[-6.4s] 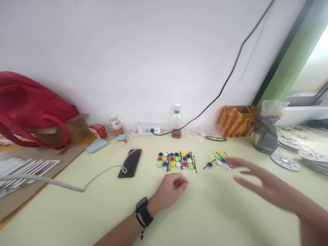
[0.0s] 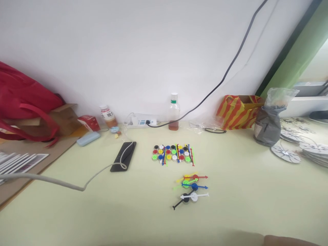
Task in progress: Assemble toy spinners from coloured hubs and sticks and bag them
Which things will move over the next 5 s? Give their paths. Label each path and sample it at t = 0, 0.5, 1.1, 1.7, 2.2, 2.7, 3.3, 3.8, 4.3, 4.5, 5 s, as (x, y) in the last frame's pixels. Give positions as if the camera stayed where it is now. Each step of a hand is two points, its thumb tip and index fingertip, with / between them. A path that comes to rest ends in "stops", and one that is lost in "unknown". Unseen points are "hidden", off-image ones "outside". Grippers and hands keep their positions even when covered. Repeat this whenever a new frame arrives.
small clear plastic bag: (197, 126) (197, 126) (197, 128) (198, 140) (186, 149) (177, 148) (174, 125) (176, 127) (173, 129) (174, 129) (173, 132)

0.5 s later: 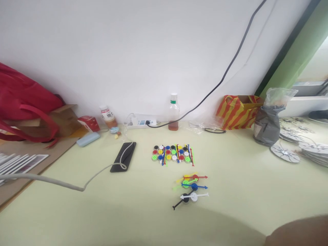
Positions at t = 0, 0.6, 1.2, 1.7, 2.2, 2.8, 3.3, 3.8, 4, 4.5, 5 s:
small clear plastic bag: (197, 126) (197, 128) (197, 140) (186, 149) (176, 148) (174, 126) (175, 128) (173, 129) (173, 130) (173, 133) (172, 137)

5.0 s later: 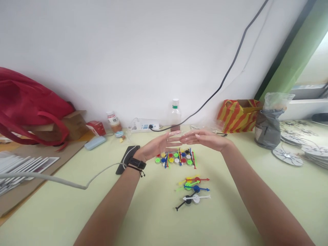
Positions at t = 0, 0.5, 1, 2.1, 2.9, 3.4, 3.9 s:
yellow toy spinner: (188, 179) (188, 179) (188, 179) (189, 179) (192, 136) (189, 131) (177, 144)
small clear plastic bag: (175, 140) (177, 143) (171, 131) (170, 136) (173, 139) (176, 140) (176, 143)
left hand: (172, 132)/(182, 132) (168, 128)/(187, 133) (170, 126)/(167, 115) (176, 148)/(173, 127) (177, 150)/(176, 130) (180, 154)/(180, 133) (179, 152)/(181, 134)
right hand: (196, 137)/(184, 138) (196, 140)/(171, 144) (196, 123)/(178, 130) (196, 180)/(195, 179) (203, 135)/(198, 135) (194, 124)/(194, 124) (189, 132)/(190, 134)

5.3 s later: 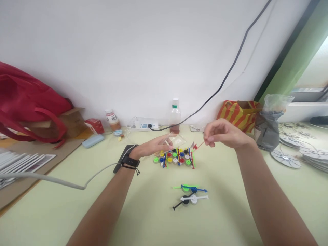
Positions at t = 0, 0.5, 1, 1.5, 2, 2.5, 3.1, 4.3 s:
red toy spinner: (195, 147) (182, 139) (170, 143) hidden hidden hidden hidden hidden
green toy spinner: (186, 188) (186, 188) (186, 188) (186, 188) (186, 188) (186, 170) (190, 125) (180, 145)
blue toy spinner: (194, 189) (194, 189) (194, 189) (194, 189) (194, 189) (191, 177) (186, 127) (187, 151)
small clear plastic bag: (175, 141) (173, 143) (171, 143) (171, 136) (172, 132) (172, 137) (173, 138) (178, 145)
left hand: (173, 148)/(178, 136) (176, 151)/(184, 139) (173, 147)/(181, 136) (172, 133)/(177, 138) (172, 136)/(171, 133) (174, 142)/(174, 136) (177, 146)/(178, 138) (185, 153)/(186, 137)
right hand: (208, 143)/(206, 141) (194, 138)/(191, 137) (184, 142)/(181, 139) (192, 131)/(191, 130) (187, 198)/(184, 189) (187, 177)/(190, 172) (190, 125)/(192, 127) (189, 131)/(186, 132)

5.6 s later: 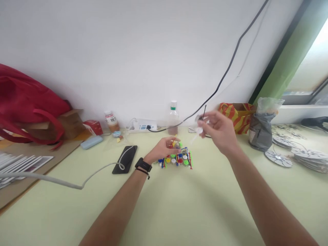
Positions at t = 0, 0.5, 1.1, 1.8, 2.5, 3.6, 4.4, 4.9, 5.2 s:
black toy spinner: (201, 119) (180, 118) (180, 132) (183, 145) (183, 141) (179, 140) (180, 145) (180, 150) (180, 148)
white toy spinner: (199, 130) (176, 127) (170, 147) (171, 150) (169, 148) (166, 144) hidden hidden hidden
left hand: (183, 153)/(181, 143) (185, 150)/(182, 145) (181, 153)/(178, 147) (183, 158)/(180, 151) (180, 156)/(177, 149) (179, 151)/(176, 146) (176, 141)/(179, 135) (179, 141)/(178, 142) (175, 134)/(180, 140)
right hand: (198, 122)/(202, 119) (178, 121)/(179, 118) (180, 127)/(180, 129) (184, 139)/(184, 144) (195, 135)/(191, 140) (184, 134)/(184, 134) (184, 132)/(180, 134) (179, 140)/(182, 144) (179, 133)/(189, 143)

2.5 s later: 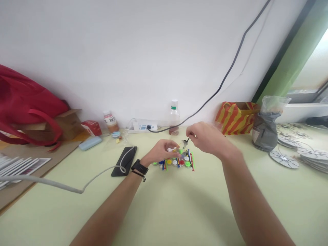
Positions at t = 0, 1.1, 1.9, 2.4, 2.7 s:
black toy spinner: (186, 142) (181, 141) (182, 146) (182, 152) (182, 150)
left hand: (182, 158)/(179, 151) (181, 153)/(178, 147) (177, 143)/(181, 136) (181, 142)/(180, 143) (176, 135)/(182, 141)
right hand: (197, 136)/(194, 141) (186, 135)/(186, 135) (186, 133)/(182, 135) (181, 142)/(184, 146) (181, 134)/(192, 145)

